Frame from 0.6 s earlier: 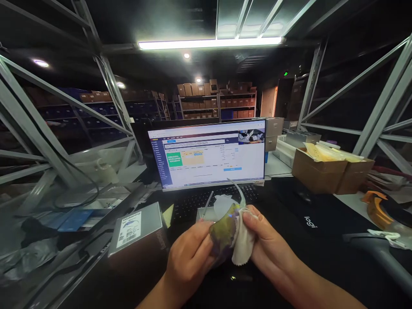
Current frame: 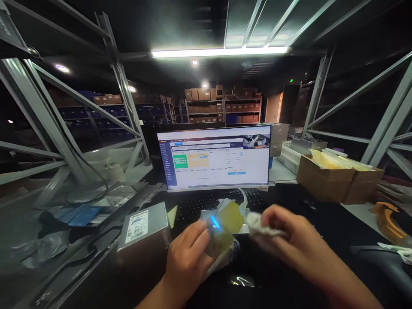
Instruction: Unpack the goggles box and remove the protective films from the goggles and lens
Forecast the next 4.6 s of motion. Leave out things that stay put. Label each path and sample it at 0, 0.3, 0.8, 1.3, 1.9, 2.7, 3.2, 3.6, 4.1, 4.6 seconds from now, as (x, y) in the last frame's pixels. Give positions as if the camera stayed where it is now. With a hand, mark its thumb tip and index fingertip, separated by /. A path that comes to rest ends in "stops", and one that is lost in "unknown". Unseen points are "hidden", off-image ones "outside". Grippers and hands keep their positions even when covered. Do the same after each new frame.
yellow-tinted goggles: (224, 227) (226, 227) (229, 230) (232, 225) (237, 227) (230, 230) (226, 191) (257, 183) (270, 167) (268, 169)
small white cleaning cloth: (259, 227) (262, 213) (267, 196) (241, 251) (249, 240) (285, 233) stops
grey pouch with blue drawstring: (222, 257) (222, 257) (229, 253) (222, 254) (221, 253) (229, 251) (219, 253) (220, 259) (204, 261) (217, 229)
left hand: (215, 237)/(215, 232) (216, 241)/(221, 236) (218, 241)/(219, 237) (224, 244)/(223, 238) (227, 248)/(226, 243) (221, 246)/(222, 237) (221, 217)/(216, 206) (232, 227)/(220, 203) outside/(229, 296) (227, 244)/(232, 228)
right hand: (261, 234)/(263, 233) (242, 243)/(225, 238) (266, 194)/(263, 189) (234, 228)/(231, 221) (247, 212)/(248, 207) (284, 218)/(274, 208) (244, 227)/(236, 226) (284, 193)/(280, 190) (292, 188)/(292, 189) (290, 188)/(289, 190)

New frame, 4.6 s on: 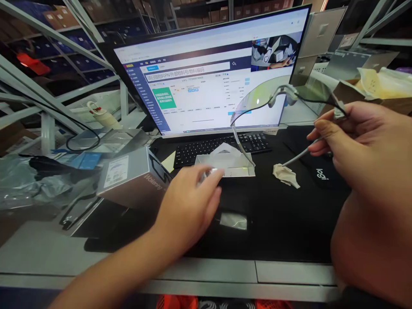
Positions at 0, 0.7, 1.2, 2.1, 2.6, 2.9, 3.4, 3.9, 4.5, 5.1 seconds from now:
yellow-tinted goggles: (285, 94) (280, 109) (267, 118) (247, 134) (212, 159) (227, 155) (249, 151) (227, 154) (207, 181) (214, 174)
grey pouch with blue drawstring: (206, 176) (198, 206) stops
translucent white protective sleeve: (225, 158) (225, 158) (212, 161) (199, 165) (186, 183) (205, 171) (212, 164) (192, 163) (175, 166) (182, 165)
left hand: (214, 192)/(221, 176) (216, 181)/(218, 175) (205, 192)/(206, 171) (202, 170)/(195, 152) (185, 174)/(194, 177) (203, 173)/(201, 170) (201, 157)/(202, 166) (194, 169)/(192, 185) (179, 153)/(181, 173) (190, 161)/(184, 177)
right hand: (314, 125)/(312, 129) (302, 123)/(303, 130) unknown

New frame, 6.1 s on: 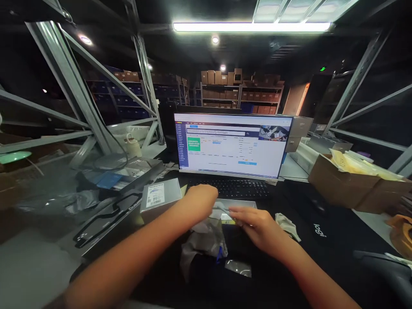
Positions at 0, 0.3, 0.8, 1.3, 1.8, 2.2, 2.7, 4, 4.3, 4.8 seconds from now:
yellow-tinted goggles: (225, 216) (230, 216) (231, 221) (212, 224) (214, 218) (219, 229) (222, 228) (250, 210) (253, 228) (245, 268)
grey pouch with blue drawstring: (205, 241) (205, 241) (205, 241) (205, 241) (205, 241) (205, 241) hidden (212, 238) (208, 232) (209, 221)
translucent white protective sleeve: (220, 209) (221, 202) (217, 217) (195, 215) (199, 216) (205, 222) (219, 229) (249, 208) (253, 226) (245, 268)
left hand: (214, 211)/(213, 208) (225, 199)/(228, 202) (218, 201)/(222, 205) (204, 226)/(202, 236) (205, 231)/(208, 245) (204, 245)/(207, 259) (235, 265)/(231, 270) (197, 262)/(213, 246) (203, 243)/(212, 233) (202, 252)/(205, 219)
right hand: (243, 221)/(227, 216) (243, 215)/(232, 208) (232, 220)/(225, 217) (220, 232)/(212, 229) (227, 225)/(219, 224) (234, 231)/(225, 229) (238, 227)/(229, 227) (259, 208)/(252, 188) (260, 227)/(254, 209) (256, 277)/(252, 259)

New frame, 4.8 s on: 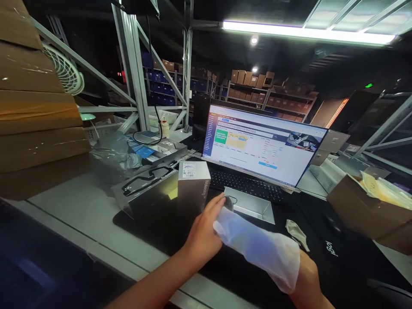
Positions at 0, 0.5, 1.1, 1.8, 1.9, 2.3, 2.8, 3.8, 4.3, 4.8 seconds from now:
yellow-tinted goggles: (259, 248) (255, 258) (233, 255) (231, 256) (233, 264) (252, 262) (230, 269) (248, 251) (245, 256) (238, 238)
grey pouch with blue drawstring: (227, 204) (208, 220) (208, 241) (203, 245) (201, 248) (216, 235) (208, 232) (219, 224) (220, 230) (215, 224)
translucent white protective sleeve: (259, 248) (256, 259) (236, 260) (233, 259) (235, 268) (261, 269) (237, 282) (257, 264) (250, 262) (242, 240)
left hand: (221, 225)/(227, 200) (216, 245)/(233, 207) (208, 231)/(210, 222) (232, 232)/(235, 241) (237, 244)/(237, 252) (216, 249)/(213, 243) (206, 263)/(203, 283) (229, 250)/(223, 272) (225, 257)/(218, 277) (221, 243)/(212, 259)
right hand: (269, 257)/(267, 243) (261, 270)/(255, 250) (256, 271)/(243, 241) (240, 259)/(230, 236) (242, 270)/(230, 244) (254, 269)/(255, 259) (237, 278)/(241, 249) (263, 279)/(251, 278) (266, 265)/(253, 267) (254, 243)/(241, 238)

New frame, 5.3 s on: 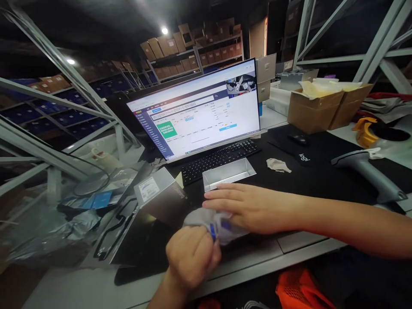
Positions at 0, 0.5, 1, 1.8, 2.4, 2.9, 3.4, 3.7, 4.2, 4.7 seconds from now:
grey pouch with blue drawstring: (209, 223) (203, 217) (204, 210) (211, 201) (223, 203) (243, 169) (225, 227) (220, 224) (232, 222) (220, 223)
black zippered glasses case: (235, 213) (235, 213) (235, 213) (235, 213) (235, 213) (237, 219) (233, 236) (232, 235) (237, 235) (226, 235)
left hand: (212, 238)/(212, 249) (225, 230)/(225, 246) (195, 223)/(201, 226) (190, 216)/(196, 231) (214, 195)/(220, 194) (227, 236)/(225, 221) (223, 247)/(233, 242) (228, 243)/(222, 231) (229, 247)/(217, 238) (222, 247)/(219, 231)
right hand: (228, 220)/(224, 220) (225, 210)/(224, 212) (216, 203)/(213, 205) (266, 154)/(249, 144) (225, 215)/(205, 185) (239, 170)/(234, 150) (244, 224)/(231, 222) (231, 232)/(214, 217) (267, 240)/(248, 225) (244, 247)/(213, 204)

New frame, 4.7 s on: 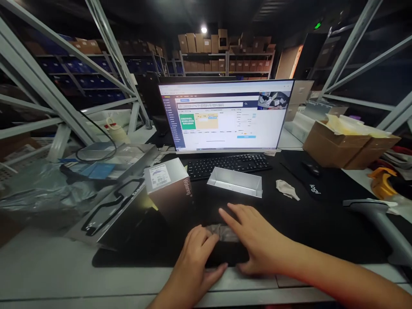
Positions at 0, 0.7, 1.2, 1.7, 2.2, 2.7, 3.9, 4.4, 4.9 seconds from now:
black zippered glasses case: (227, 249) (228, 245) (221, 254) (212, 266) (237, 262) (247, 253) hidden (289, 217) (229, 197)
silver box tray: (235, 182) (235, 182) (235, 182) (235, 182) (235, 182) (235, 182) (239, 188) (234, 207) (230, 198)
left hand: (217, 259)/(219, 241) (198, 242)/(193, 261) (242, 261)/(233, 278) (224, 294)/(212, 234) (217, 280)/(221, 238) (239, 292)/(232, 216) (226, 200)/(226, 200) (227, 226)/(226, 227) (212, 221)/(216, 214)
right hand: (242, 267)/(221, 212) (254, 253)/(224, 220) (237, 267)/(212, 235) (216, 263)/(205, 246) (272, 238)/(262, 239) (292, 251)/(278, 252) unknown

